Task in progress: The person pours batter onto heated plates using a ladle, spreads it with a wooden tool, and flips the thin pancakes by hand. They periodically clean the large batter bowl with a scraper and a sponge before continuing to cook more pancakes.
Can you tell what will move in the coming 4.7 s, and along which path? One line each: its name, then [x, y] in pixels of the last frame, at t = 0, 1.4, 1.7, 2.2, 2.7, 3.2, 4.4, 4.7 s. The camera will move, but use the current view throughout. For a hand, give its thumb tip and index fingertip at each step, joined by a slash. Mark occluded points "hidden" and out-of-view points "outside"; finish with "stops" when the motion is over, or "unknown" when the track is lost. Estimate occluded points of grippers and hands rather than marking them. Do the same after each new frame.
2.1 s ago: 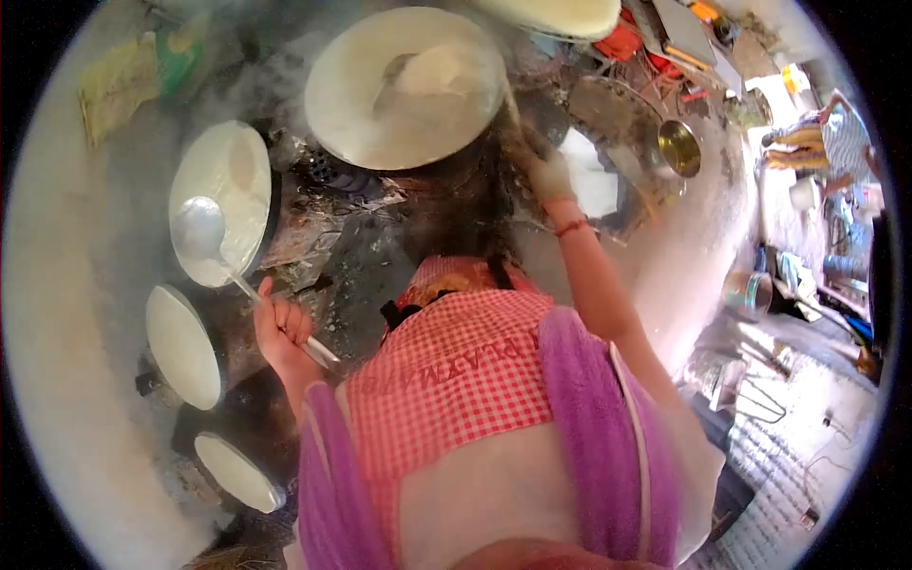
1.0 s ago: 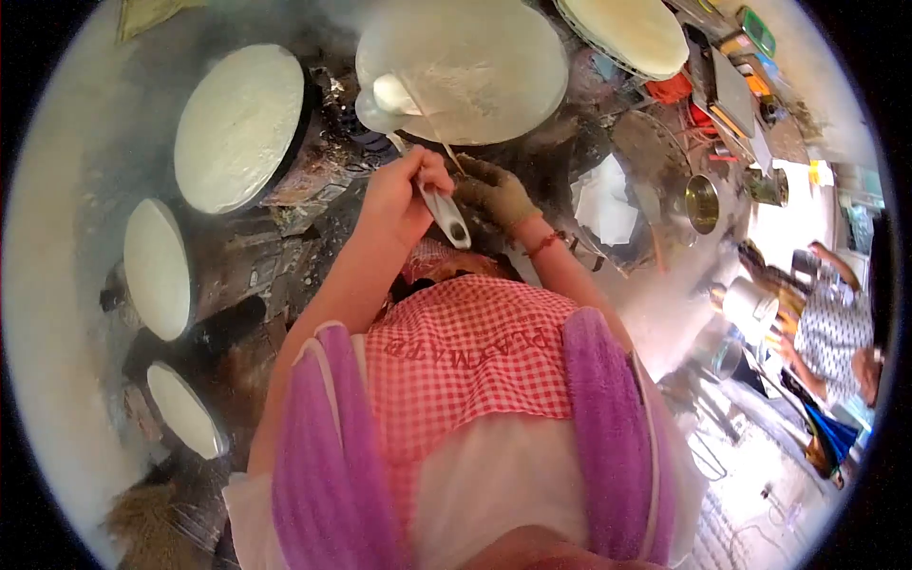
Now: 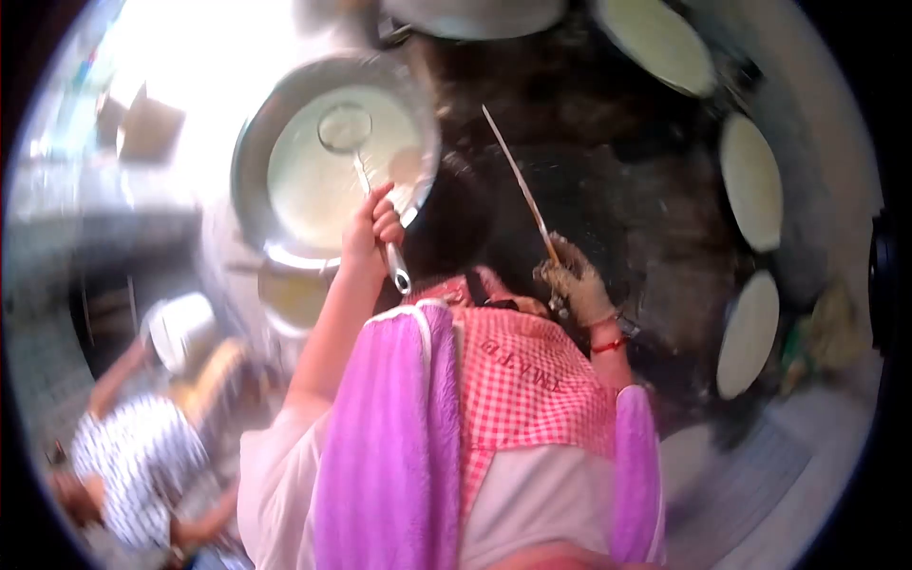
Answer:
metal ladle: [363, 178] [258, 86] [313, 151] outside outside [304, 64] [353, 206] [357, 207]
long wooden spreader: [524, 192] [371, 16] [394, 94] outside [558, 24] [572, 5] outside outside
left hand: [378, 194]/[395, 189] [252, 88]/[289, 48] [314, 156]/[340, 121] outside outside/[530, 2] [330, 74]/[331, 68] [369, 196]/[381, 201] [373, 196]/[382, 196]
right hand: [554, 271]/[555, 245] [480, 36]/[426, 28] [479, 79]/[440, 95] [593, 48]/[579, 34] [586, 82]/[581, 68] [580, 47]/[575, 39] [557, 4]/[548, 3] [554, 5]/[543, 3]

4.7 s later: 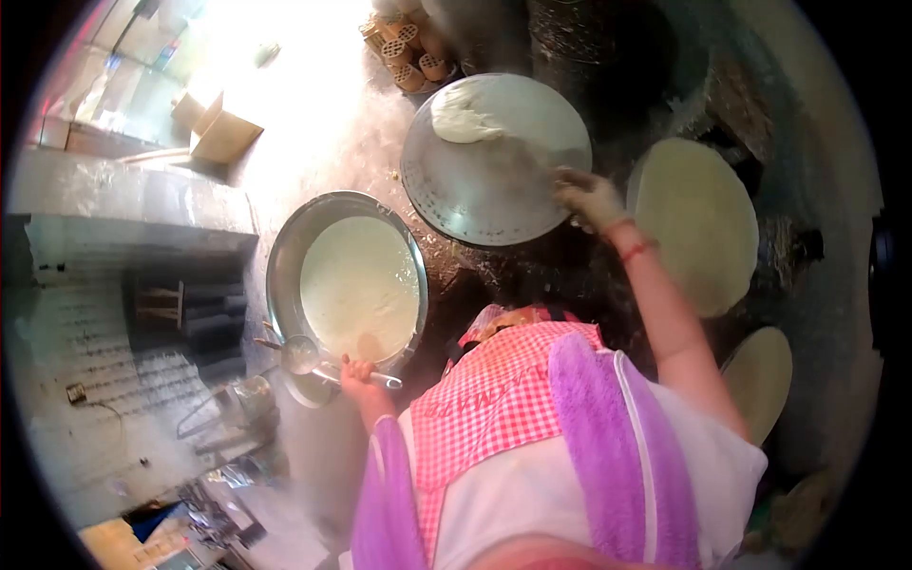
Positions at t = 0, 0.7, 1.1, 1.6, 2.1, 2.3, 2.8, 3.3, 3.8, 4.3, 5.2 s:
metal ladle: [328, 366] [325, 339] [323, 318] [355, 226] [435, 262] [476, 253] [306, 338] [303, 353] [335, 363] [346, 351] [439, 231]
long wooden spreader: [539, 160] [492, 158] [486, 146] [501, 177] [542, 238] [583, 260] [439, 244] [535, 228] [575, 230] [553, 191] [542, 217]
left hand: [344, 357]/[348, 362] [334, 335]/[337, 331] [331, 316]/[335, 309] [365, 269]/[356, 250] [437, 318]/[425, 286] [458, 301]/[457, 270] [320, 348]/[328, 336] [316, 362]/[321, 350] [347, 365]/[352, 351] [358, 356]/[365, 341] [443, 245]/[456, 237]
right hand: [554, 190]/[548, 176] [536, 184]/[522, 166] [541, 166]/[526, 150] [570, 202]/[556, 181] [587, 289]/[584, 260] [565, 327]/[575, 311] [439, 273]/[438, 275] [535, 267]/[537, 275] [584, 286]/[591, 288] [572, 239]/[567, 240] [562, 274]/[562, 251]

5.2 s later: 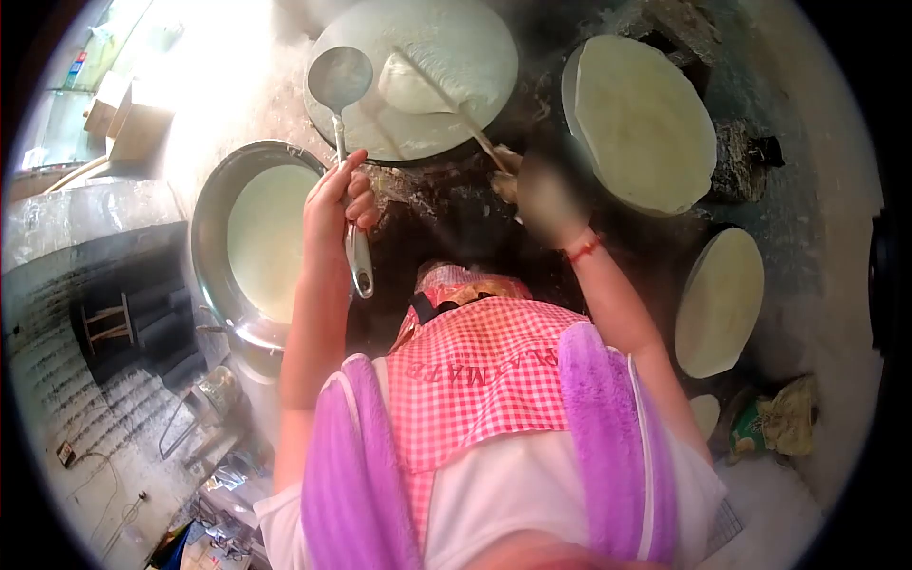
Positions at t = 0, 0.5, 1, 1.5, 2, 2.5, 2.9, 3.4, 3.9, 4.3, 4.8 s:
metal ladle: [342, 150] [351, 152] [183, 201] [300, 225] [449, 123] [447, 191] [449, 225] [570, 415] [605, 481] [612, 512] [586, 415]
long wooden spreader: [463, 120] [479, 136] [467, 146] [696, 250] [752, 190] [755, 149] [776, 367] outside outside [572, 567] [617, 477]
thin round pancake: [644, 125] [644, 125] [644, 125] [644, 125] [644, 125] [653, 128] [698, 295] [579, 550] outside [524, 567] [524, 567]
left hand: [348, 164]/[363, 154] [336, 158]/[364, 137] [180, 236]/[207, 203] [266, 234]/[309, 209] [398, 160]/[458, 137] [410, 214]/[463, 202] [418, 244]/[450, 247] [554, 412]/[561, 425] [606, 475]/[603, 488] [616, 510]/[613, 513] [597, 408]/[614, 405]
right hand: [496, 179]/[492, 155] [502, 177]/[493, 155] [462, 209]/[466, 185] [656, 263]/[642, 243] [724, 183]/[719, 183] [708, 198]/[722, 159] [738, 364]/[748, 363] outside outside [510, 558]/[517, 560] [592, 496]/[607, 488]

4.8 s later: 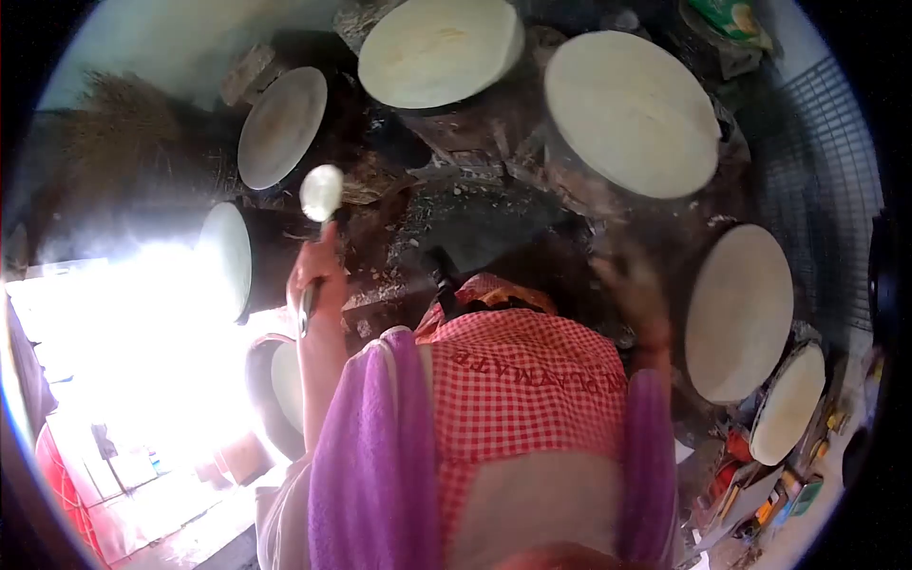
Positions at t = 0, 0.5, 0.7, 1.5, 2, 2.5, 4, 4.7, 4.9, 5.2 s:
metal ladle: [315, 249] [234, 156] [237, 152] [259, 120] [221, 232] [197, 289] [176, 294] [197, 252] [209, 236] [224, 225]
long wooden spreader: [584, 207] [446, 83] [431, 88] [313, 107] [282, 112] [284, 107] [276, 126] [273, 132] [281, 100] [292, 127]
left hand: [300, 239]/[329, 215] [224, 165]/[243, 150] [226, 156]/[247, 145] [260, 117]/[265, 116] [221, 240]/[226, 233] [211, 284]/[213, 278] [188, 287]/[190, 284] [202, 256]/[206, 253] [220, 247]/[217, 246] [234, 241]/[225, 235]
right hand: [607, 260]/[610, 229] [450, 131]/[462, 128] [424, 139]/[439, 133] [325, 144]/[332, 134] [295, 138]/[304, 125] [285, 121]/[292, 114] [307, 109]/[304, 106] [293, 115]/[291, 112] [305, 101]/[300, 96] [314, 111]/[309, 110]

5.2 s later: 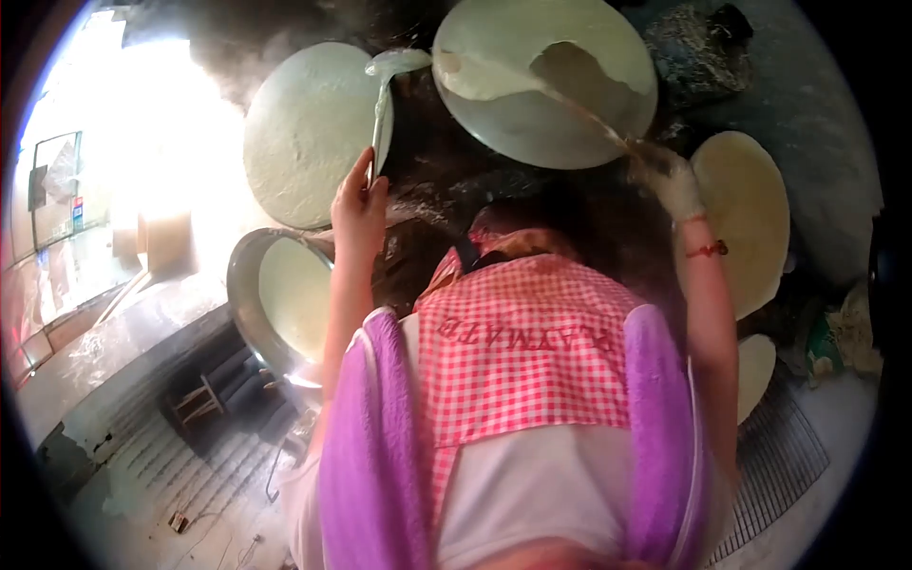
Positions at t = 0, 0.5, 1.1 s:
metal ladle: [378, 135] [455, 191] [287, 233]
long wooden spreader: [584, 114] [575, 196] [461, 154]
left hand: [383, 181]/[369, 152] [438, 244]/[436, 210] [310, 259]/[316, 236]
right hand: [632, 157]/[623, 134] [604, 263]/[607, 237] [464, 189]/[458, 189]

